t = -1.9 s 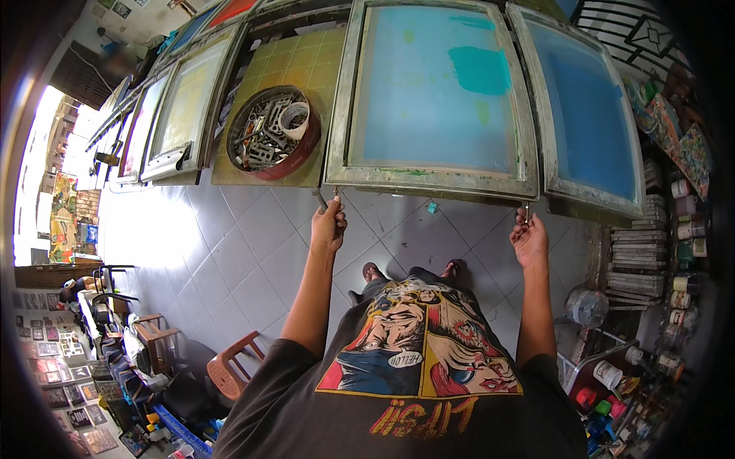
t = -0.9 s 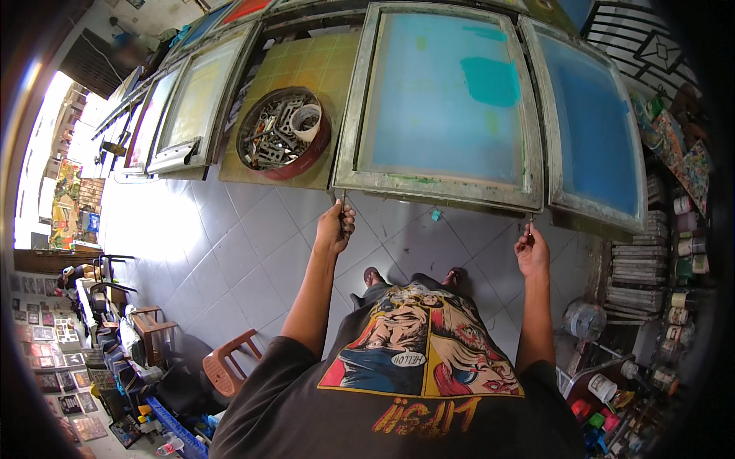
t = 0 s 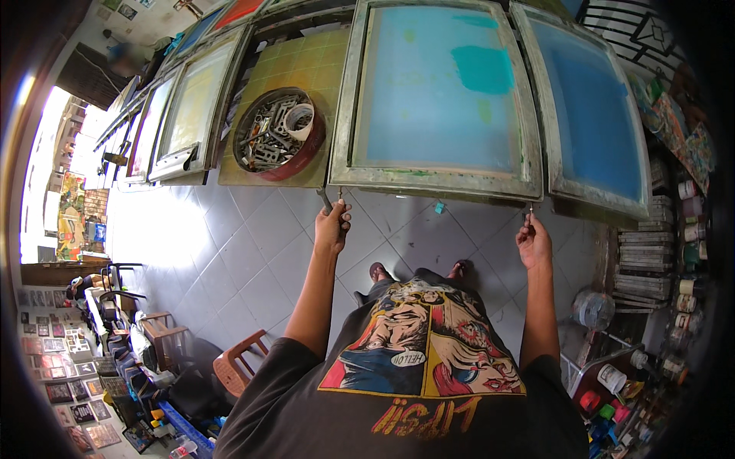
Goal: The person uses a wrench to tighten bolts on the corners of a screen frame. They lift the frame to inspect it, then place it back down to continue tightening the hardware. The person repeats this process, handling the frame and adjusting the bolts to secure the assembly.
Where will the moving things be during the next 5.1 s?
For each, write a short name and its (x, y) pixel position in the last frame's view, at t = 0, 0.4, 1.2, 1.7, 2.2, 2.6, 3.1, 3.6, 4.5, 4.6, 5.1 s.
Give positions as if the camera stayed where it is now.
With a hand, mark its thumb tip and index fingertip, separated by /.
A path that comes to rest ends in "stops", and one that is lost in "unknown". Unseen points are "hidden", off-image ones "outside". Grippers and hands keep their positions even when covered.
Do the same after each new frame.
small metal wrench: (326, 202) (336, 206) (326, 202) (323, 204) (327, 202) (325, 202) (328, 206) (254, 168) (311, 292) (307, 298) (345, 266)
left hand: (335, 198)/(342, 205) (336, 198)/(344, 204) (333, 199)/(340, 206) (334, 200)/(340, 205) (335, 198)/(343, 205) (339, 200)/(342, 205) (334, 206)/(342, 213) (264, 165)/(269, 174) (315, 296)/(316, 301) (312, 301)/(312, 306) (351, 270)/(353, 274)

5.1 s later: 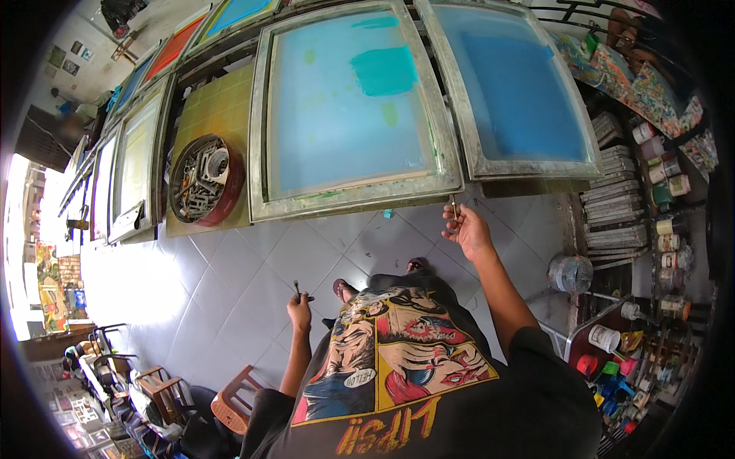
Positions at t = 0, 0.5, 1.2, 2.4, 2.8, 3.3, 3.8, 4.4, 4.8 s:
small metal wrench: (297, 290) (295, 336) (210, 307) (320, 316) (316, 319) (320, 321) stops
left hand: (304, 293)/(307, 296) (298, 332)/(304, 334) (210, 310)/(218, 311) (325, 316)/(330, 318) (321, 319)/(326, 321) (326, 322)/(331, 324) stops

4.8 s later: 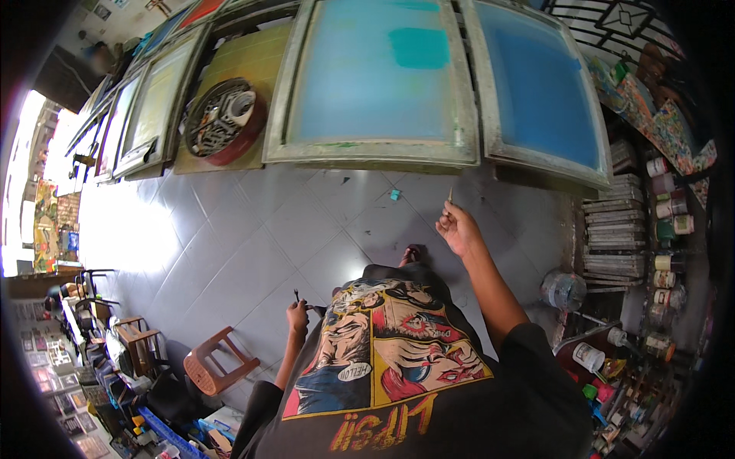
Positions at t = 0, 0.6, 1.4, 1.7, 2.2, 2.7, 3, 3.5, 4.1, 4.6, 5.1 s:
light blue screen frame with teal patch: (373, 72) (373, 72) (373, 72) (373, 72) (399, 63) (412, 53) (418, 52) (419, 54) (423, 60) stops
small metal wrench: (297, 297) (306, 345) (295, 237) (298, 155) (280, 165) (296, 145) (298, 127) (301, 123) (235, 122) hidden hidden
metal bolt: (450, 196) (353, 123) hidden hidden hidden hidden hidden hidden hidden hidden hidden
left hand: (302, 300)/(305, 303) (312, 343)/(315, 347) (307, 244)/(306, 245) (309, 158)/(308, 154) (295, 166)/(295, 167) (312, 138)/(313, 138) (311, 130)/(312, 135) (312, 126)/(312, 131) (243, 123)/(238, 122) (258, 126)/(248, 116) (329, 120)/(320, 130)
right hand: (447, 203)/(449, 211) (355, 134)/(359, 143) (503, 174)/(502, 169) (499, 164)/(509, 159) (490, 178)/(499, 171) (512, 155)/(519, 155) (516, 146)/(522, 148) (520, 146)/(517, 149) (525, 158)/(522, 155) (529, 163)/(524, 162) (523, 163)/(518, 165)

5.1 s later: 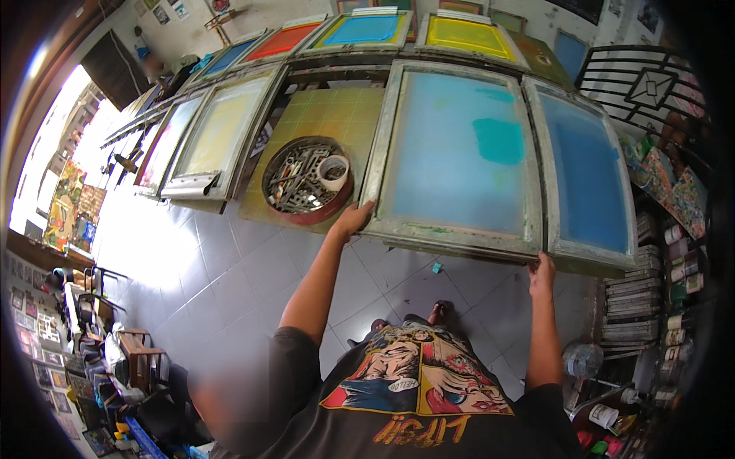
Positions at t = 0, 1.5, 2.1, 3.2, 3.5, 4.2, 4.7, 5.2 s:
light blue screen frame with teal patch: (459, 153) (439, 163) (404, 145) (367, 156) (204, 236) (101, 316) (84, 299) (73, 259)
left hand: (372, 202)/(361, 208) (365, 229)/(350, 242) (342, 264)/(335, 266) (305, 295)/(312, 294) (234, 338)/(245, 342) (186, 408)/(191, 399) (142, 385)/(148, 380) (100, 317)/(106, 315)
right hand: (541, 248)/(537, 250) (538, 263)/(538, 266) (549, 255)/(551, 255) (540, 277)/(540, 273) (453, 277)/(461, 263) (191, 286)/(198, 286) (140, 274)/(147, 276) (125, 249)/(132, 253)

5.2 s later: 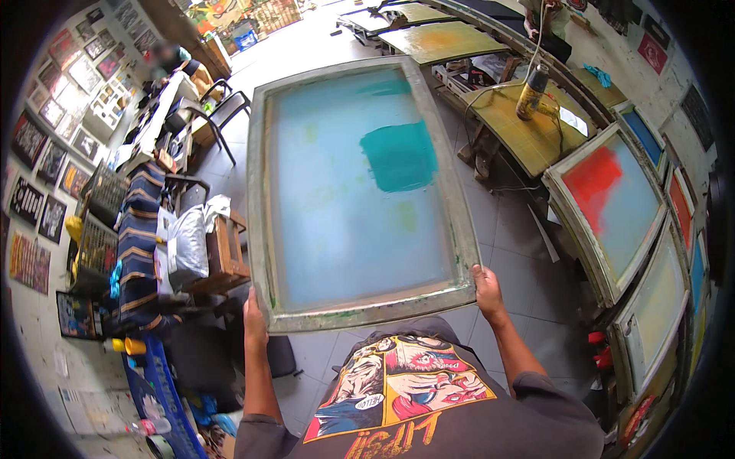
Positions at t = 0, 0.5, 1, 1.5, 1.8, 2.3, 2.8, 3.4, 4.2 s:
light blue screen frame with teal patch: (359, 189) (387, 90) (426, 55) (459, 54) (459, 57) (465, 59) (461, 54) (480, 51) (480, 51)
left hand: (250, 288)/(266, 284) (290, 124)/(299, 137) (347, 47)/(350, 60) (388, 34)/(385, 44) (399, 34)/(403, 44) (407, 38)/(403, 47) (412, 39)/(411, 33) (418, 166)/(429, 177) (504, 384)/(504, 396)
right hand: (477, 266)/(466, 271) (458, 161)/(451, 175) (444, 103)/(439, 115) (458, 80)/(452, 93) (461, 75)/(456, 90) (462, 80)/(460, 98) (453, 76)/(449, 91) (350, 279)/(346, 282) (386, 359)/(382, 355)

